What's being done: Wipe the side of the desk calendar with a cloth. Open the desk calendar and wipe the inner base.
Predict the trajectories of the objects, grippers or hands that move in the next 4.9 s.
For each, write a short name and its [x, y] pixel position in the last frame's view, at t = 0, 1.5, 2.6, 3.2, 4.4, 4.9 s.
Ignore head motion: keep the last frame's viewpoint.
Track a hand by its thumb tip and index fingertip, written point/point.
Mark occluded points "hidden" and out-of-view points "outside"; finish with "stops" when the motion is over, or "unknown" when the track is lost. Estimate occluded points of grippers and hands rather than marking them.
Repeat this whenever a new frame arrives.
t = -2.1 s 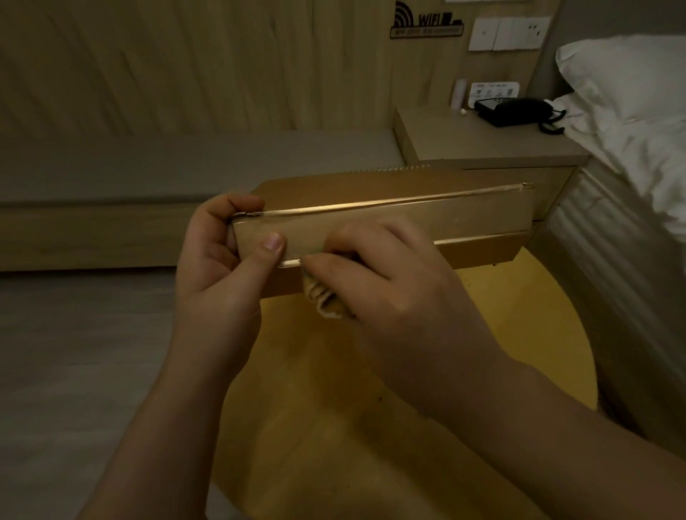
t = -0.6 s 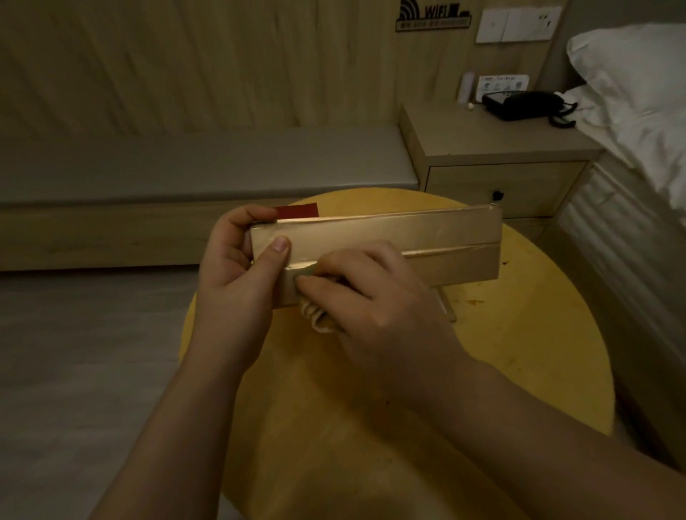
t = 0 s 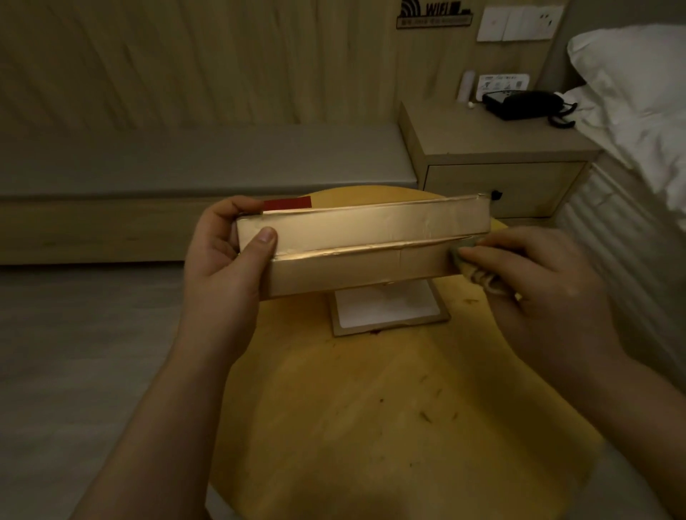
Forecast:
red and gold desk calendar: [364, 249] [361, 251] [362, 256] [364, 254] [382, 259] [411, 203]
tan and green cloth: [482, 268] [432, 297] [497, 251] [299, 264] [540, 256] [592, 289]
left hand: [267, 230]/[259, 203] [267, 232]/[260, 206] [264, 236]/[260, 210] [258, 241]/[266, 223] [240, 254]/[256, 241] [275, 240]/[292, 228]
right hand: [487, 269]/[473, 245] [441, 292]/[424, 270] [503, 257]/[485, 230] [300, 258]/[291, 242] [493, 223]/[461, 238] [532, 270]/[512, 260]

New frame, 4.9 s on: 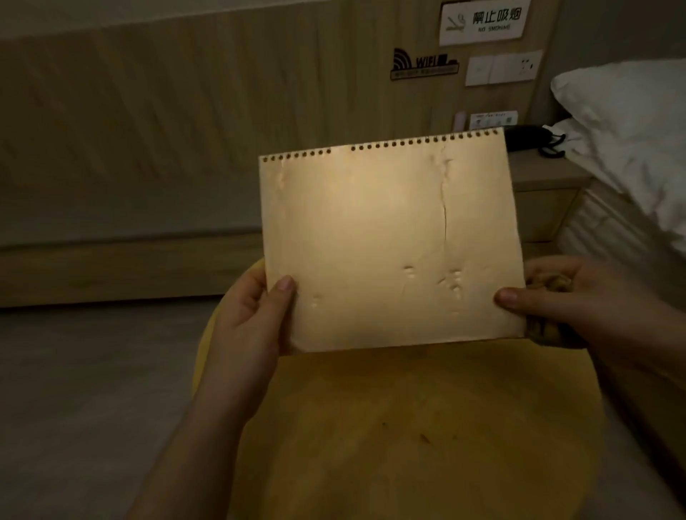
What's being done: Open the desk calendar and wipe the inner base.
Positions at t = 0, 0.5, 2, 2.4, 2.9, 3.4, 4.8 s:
red and gold desk calendar: [394, 242] [395, 270] [341, 267] [369, 274] [354, 268] [350, 270] [366, 267]
tan and green cloth: [554, 311] [553, 253] [512, 266] [447, 250] [432, 298] [440, 336] [431, 338]
left hand: [281, 277]/[295, 266] [289, 292]/[297, 282] [260, 283]/[271, 255] [280, 282]/[296, 260] [272, 280]/[288, 258] [270, 281]/[284, 259] [288, 280]/[304, 258]
right hand: [501, 296]/[488, 287] [516, 213]/[496, 192] [519, 252]/[511, 222] [467, 250]/[449, 224] [447, 300]/[430, 289] [455, 344]/[438, 328] [439, 348]/[427, 332]

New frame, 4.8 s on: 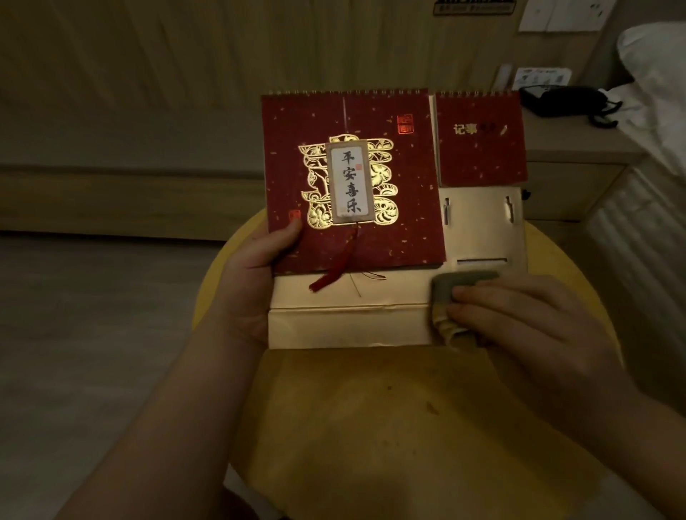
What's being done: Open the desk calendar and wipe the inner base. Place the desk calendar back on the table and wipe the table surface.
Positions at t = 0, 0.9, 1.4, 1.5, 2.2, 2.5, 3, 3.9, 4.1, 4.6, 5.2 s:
red and gold desk calendar: [394, 219] [363, 217] [389, 224] [394, 226] [385, 228] [392, 229] [403, 233] [475, 152] [451, 178] [478, 192] [477, 197]
tan and green cloth: [461, 307] [479, 302] [355, 321] [311, 326] [595, 306] [572, 304] [570, 303] [576, 251] [542, 259] [556, 264] [559, 272]
left hand: [303, 224]/[324, 201] [269, 226]/[290, 204] [300, 229]/[324, 209] [304, 230]/[326, 210] [292, 232]/[310, 212] [304, 231]/[323, 209] [315, 239]/[333, 213] [358, 159]/[354, 141] [354, 185]/[348, 176] [382, 194]/[385, 183] [383, 198]/[387, 183]
right hand: [470, 318]/[456, 299] [486, 313]/[469, 291] [357, 342]/[345, 319] [308, 343]/[299, 325] [588, 295]/[559, 287] [544, 240]/[530, 252] [526, 246]/[524, 247] [550, 192]/[547, 193] [516, 210]/[516, 209] [534, 218]/[536, 212] [535, 225]/[538, 218]

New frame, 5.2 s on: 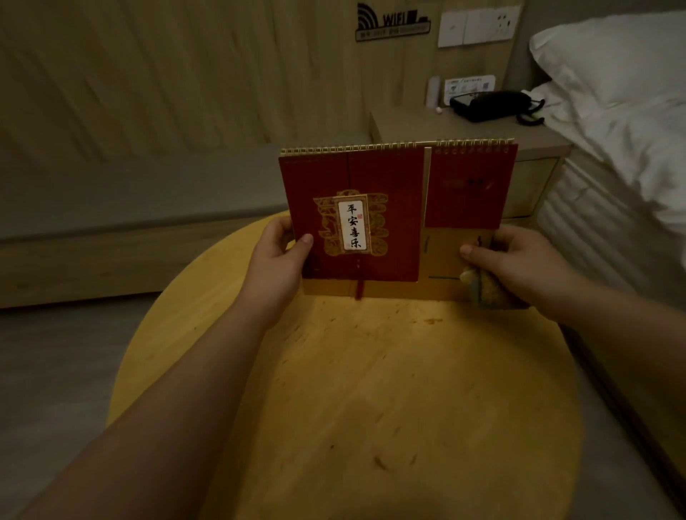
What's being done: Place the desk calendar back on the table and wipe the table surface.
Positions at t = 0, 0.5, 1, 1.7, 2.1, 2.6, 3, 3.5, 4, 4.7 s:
tan and green cloth: [491, 287] [533, 315] [426, 346] [443, 355] [433, 334] [411, 328] [359, 385] [259, 325] [258, 324] [194, 336]
left hand: [305, 235]/[307, 219] [294, 250]/[284, 230] [441, 336]/[422, 323] [424, 333]/[419, 314] [403, 312]/[393, 299] [253, 417]/[243, 357] [246, 431]/[233, 364] [245, 431]/[230, 367] [181, 353]/[186, 347] [173, 317]/[169, 308]
right hand: [461, 241]/[459, 235] [514, 268]/[503, 285] [439, 318]/[435, 317] [452, 322]/[456, 329] [461, 310]/[457, 296] [403, 364]/[385, 321] [342, 444]/[325, 387] [236, 359]/[233, 316] [246, 314]/[249, 305] [202, 322]/[210, 318]

